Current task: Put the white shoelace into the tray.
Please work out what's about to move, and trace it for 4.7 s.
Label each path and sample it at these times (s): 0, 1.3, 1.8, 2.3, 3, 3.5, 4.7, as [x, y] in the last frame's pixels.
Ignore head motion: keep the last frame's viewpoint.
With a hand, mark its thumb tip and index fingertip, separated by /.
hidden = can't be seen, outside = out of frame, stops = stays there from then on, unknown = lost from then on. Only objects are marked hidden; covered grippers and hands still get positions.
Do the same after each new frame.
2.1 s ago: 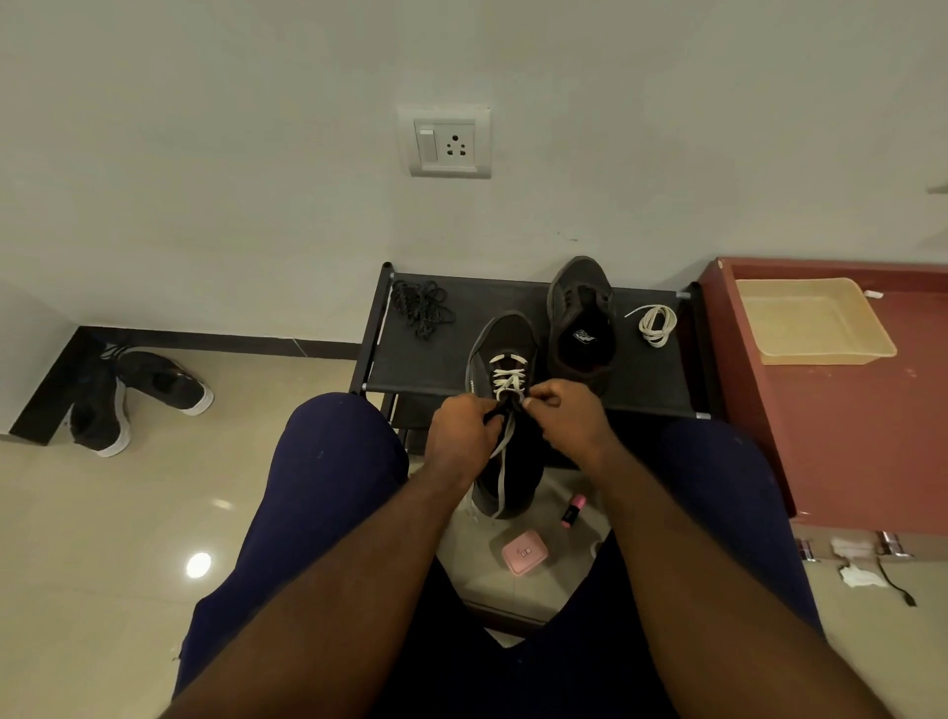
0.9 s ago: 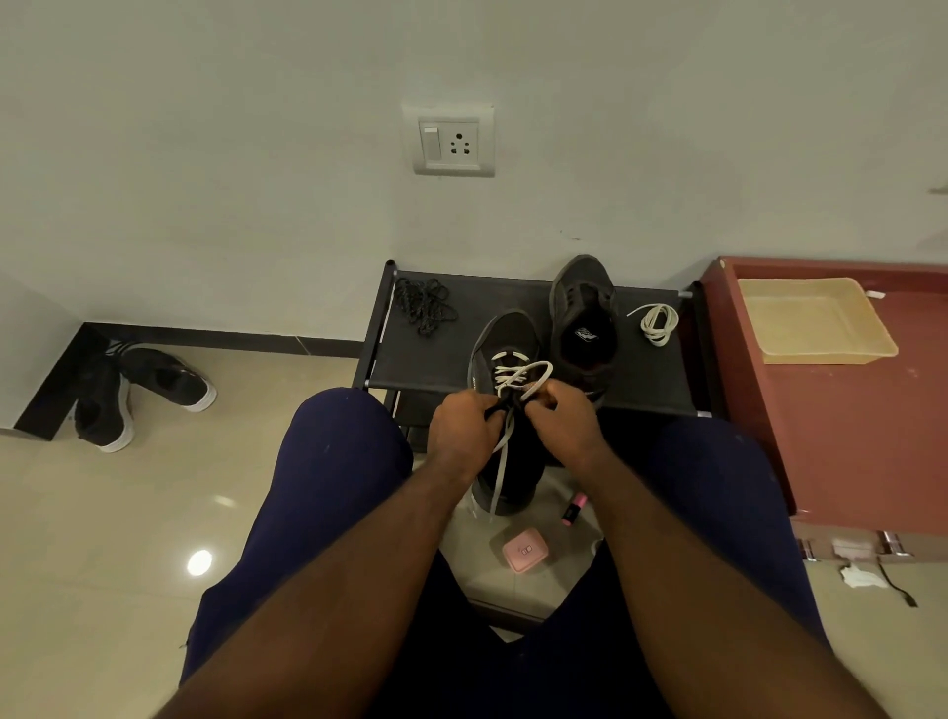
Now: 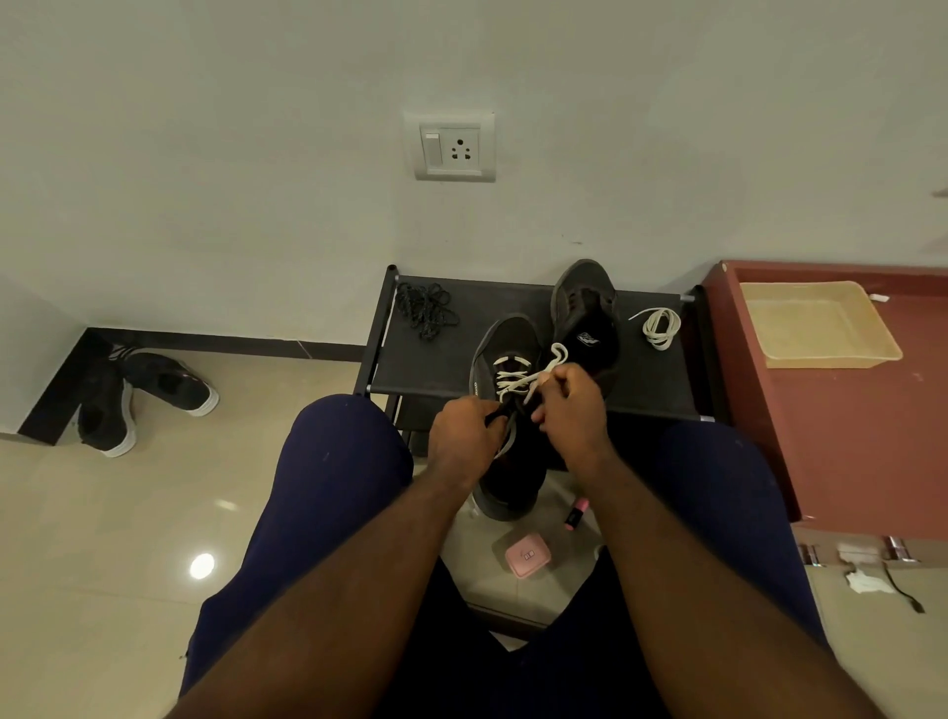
left hand: [502, 415]/[506, 408] [501, 404]/[506, 400] [506, 400]/[510, 406] [505, 408]/[510, 406] [504, 399]/[506, 407] stops
right hand: [544, 376]/[540, 384] [539, 426]/[539, 418] stops

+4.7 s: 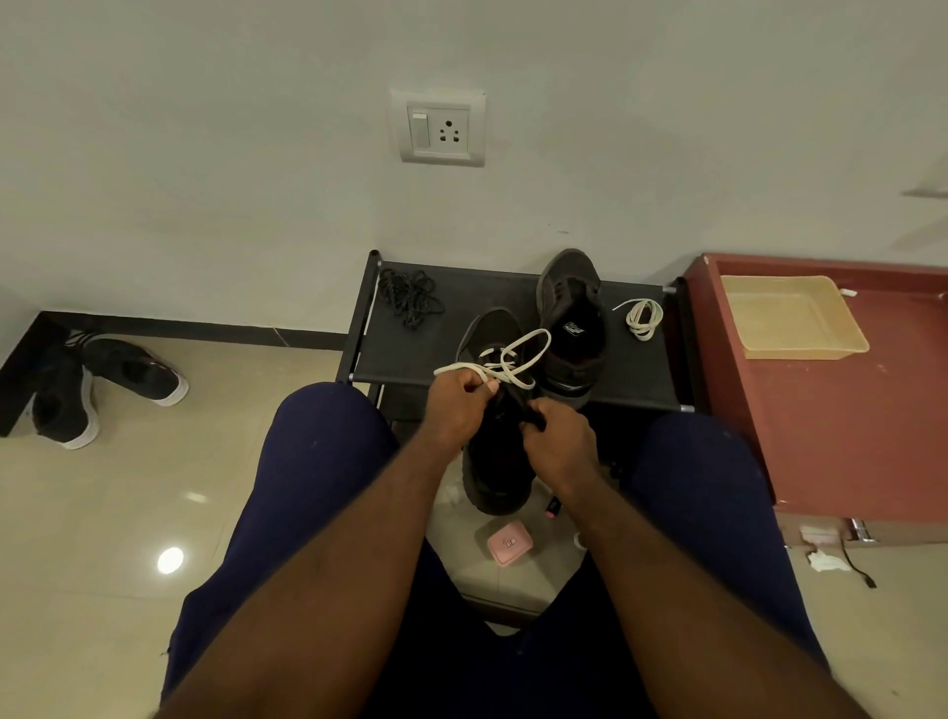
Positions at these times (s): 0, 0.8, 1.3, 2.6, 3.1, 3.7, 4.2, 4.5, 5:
black sneaker with white lace: [498, 417] [496, 448] [499, 417] [497, 418] [490, 413] [487, 411] [488, 412] [489, 412] [490, 422]
white shoelace: [502, 366] [539, 342] [512, 367] [494, 367] [494, 367] [490, 362] [478, 365] [487, 364] [484, 377]
left hand: [493, 384]/[487, 401] [537, 371]/[566, 358] [491, 394]/[496, 384] [480, 420]/[470, 423] [462, 408]/[466, 395] [468, 399]/[473, 372] [464, 406]/[473, 373] [462, 404]/[475, 373] [462, 420]/[476, 387]
right hand: [527, 422]/[522, 409] [527, 421]/[521, 419] [526, 426]/[519, 412] [528, 416]/[525, 414] [517, 414]/[521, 391] [515, 372]/[515, 381] [499, 364]/[508, 370] [515, 356]/[518, 366] [509, 374]/[512, 383]

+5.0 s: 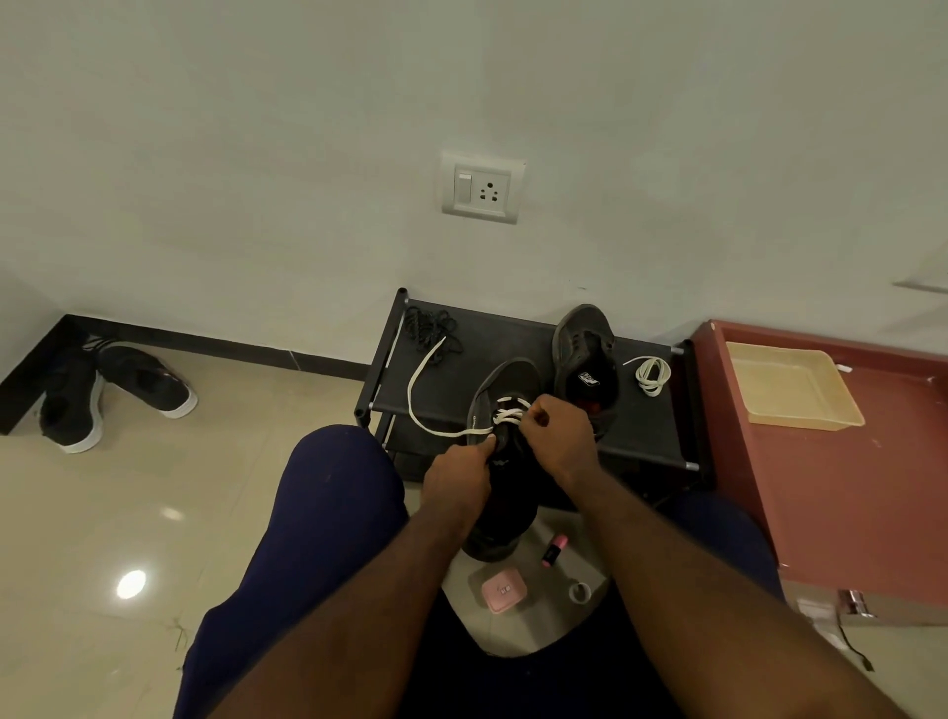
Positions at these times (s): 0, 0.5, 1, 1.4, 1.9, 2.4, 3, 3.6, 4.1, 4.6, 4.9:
right hand: [526, 416]/[529, 425] [530, 438]/[533, 439] [532, 416]/[533, 427] [525, 435]/[523, 446] [533, 454]/[521, 442] [538, 430]/[526, 422] [545, 421]/[537, 424] [556, 411]/[546, 414] [529, 422]/[514, 414] [520, 444]/[513, 433] [543, 377]/[536, 349]

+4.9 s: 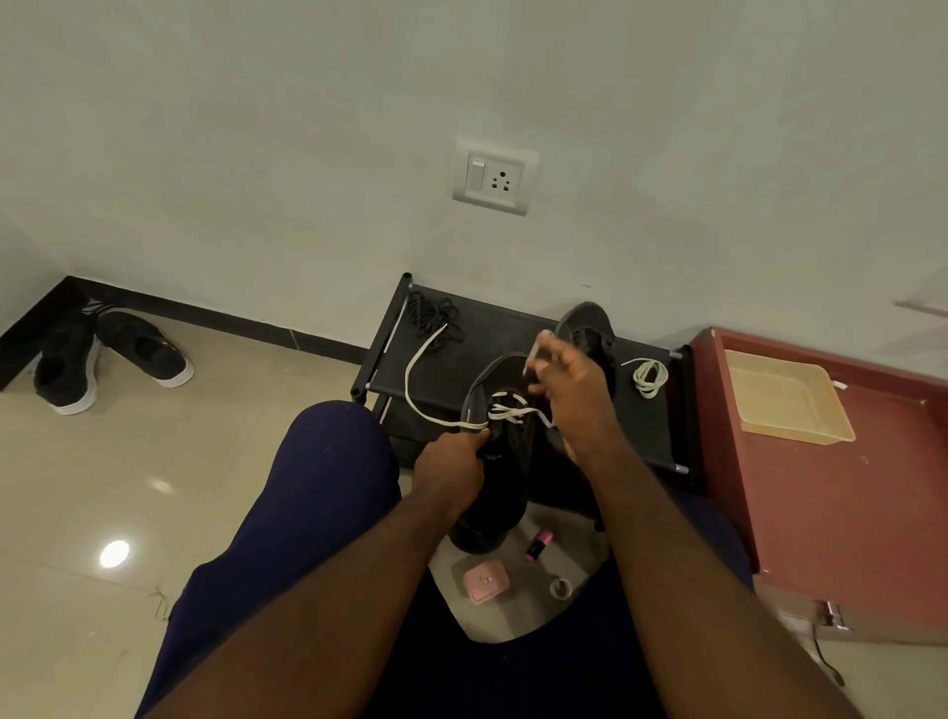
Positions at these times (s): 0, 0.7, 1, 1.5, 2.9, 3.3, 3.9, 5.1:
white shoelace: [505, 412] [508, 416] [512, 427] [495, 414] [472, 418] [473, 419] [482, 421] [473, 421]
left hand: [474, 452]/[491, 425] [501, 432]/[485, 404] [498, 452]/[496, 437] [462, 413]/[460, 403] [477, 454]/[482, 449] [474, 457]/[483, 452] [474, 467]/[485, 459] [470, 465]/[480, 454]
right hand: [541, 368]/[536, 339] [521, 477]/[522, 444] [523, 485]/[523, 451] [526, 487]/[527, 452] [512, 418]/[507, 421] [505, 423]/[500, 406] [537, 426]/[533, 419] [505, 425]/[501, 419]

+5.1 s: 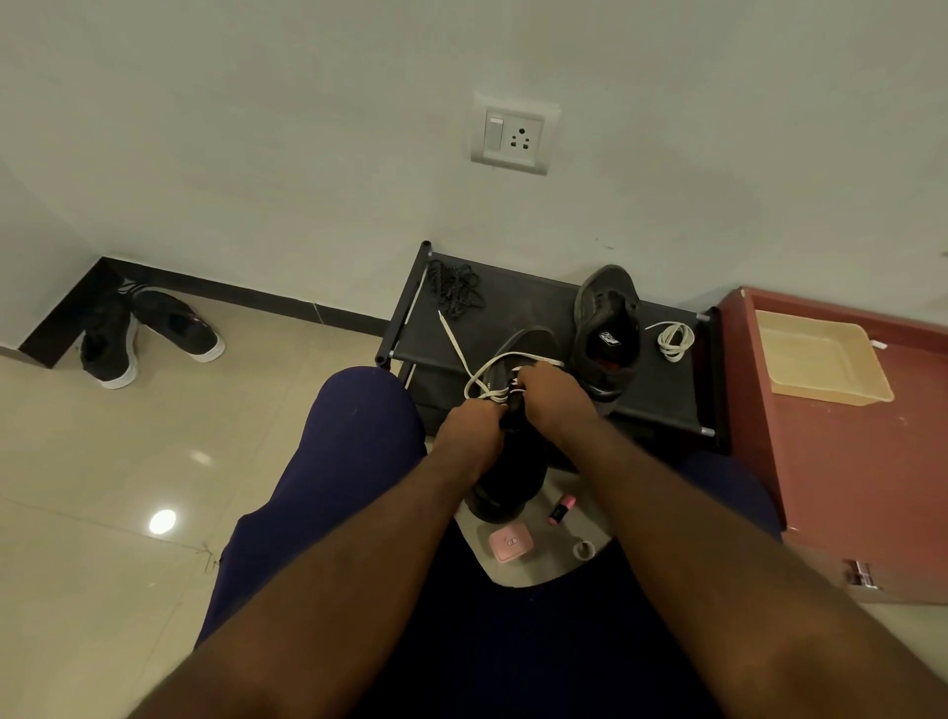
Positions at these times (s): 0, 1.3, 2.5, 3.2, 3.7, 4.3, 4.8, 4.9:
white shoelace: [496, 384] [494, 383] [497, 382] [497, 384] [499, 382] [534, 374] stops
left hand: [494, 426]/[503, 416] [494, 428]/[507, 416] [494, 431]/[507, 420] [495, 430]/[509, 417] [494, 429]/[507, 417] [499, 423]/[507, 420] [504, 411]/[509, 418] [522, 415]/[519, 422]
right hand: [527, 387]/[524, 382] [537, 390]/[533, 385] [530, 371]/[533, 381] [524, 389]/[524, 387] [535, 376]/[536, 378] [558, 404]/[570, 388] [556, 414]/[564, 417] [550, 423]/[558, 422]

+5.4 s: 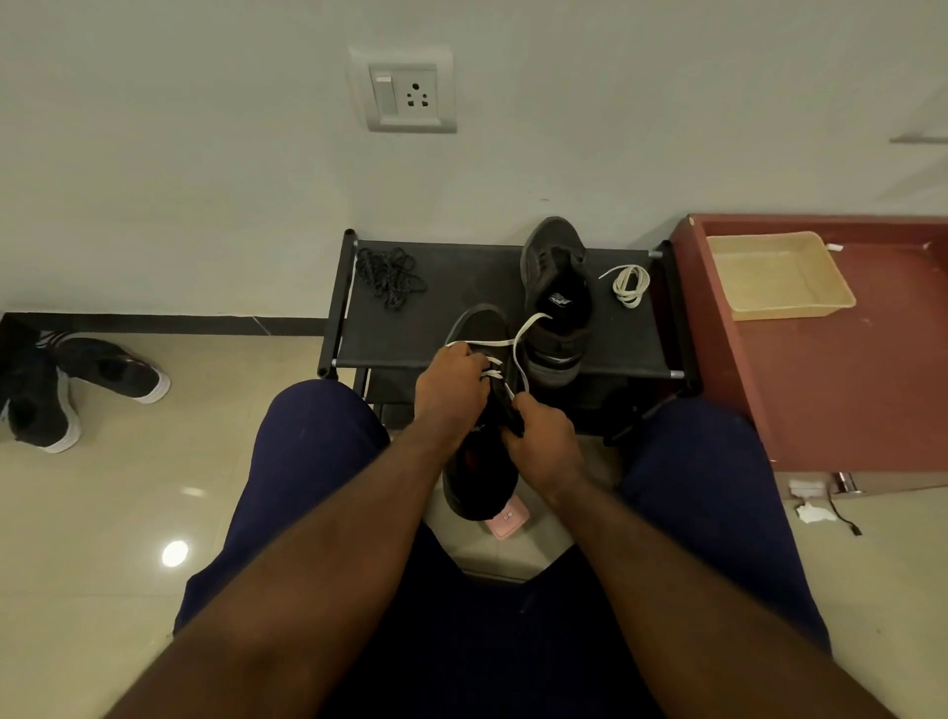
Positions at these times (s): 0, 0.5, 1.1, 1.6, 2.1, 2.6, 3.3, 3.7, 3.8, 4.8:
left hand: [483, 369]/[483, 363] [488, 377]/[497, 355] [494, 373]/[496, 351] [491, 367]/[485, 361] [430, 342]/[435, 337] [485, 366]/[487, 366] [486, 375]/[494, 354] [458, 354]/[469, 355] [429, 343]/[438, 338] [478, 367]/[485, 341]

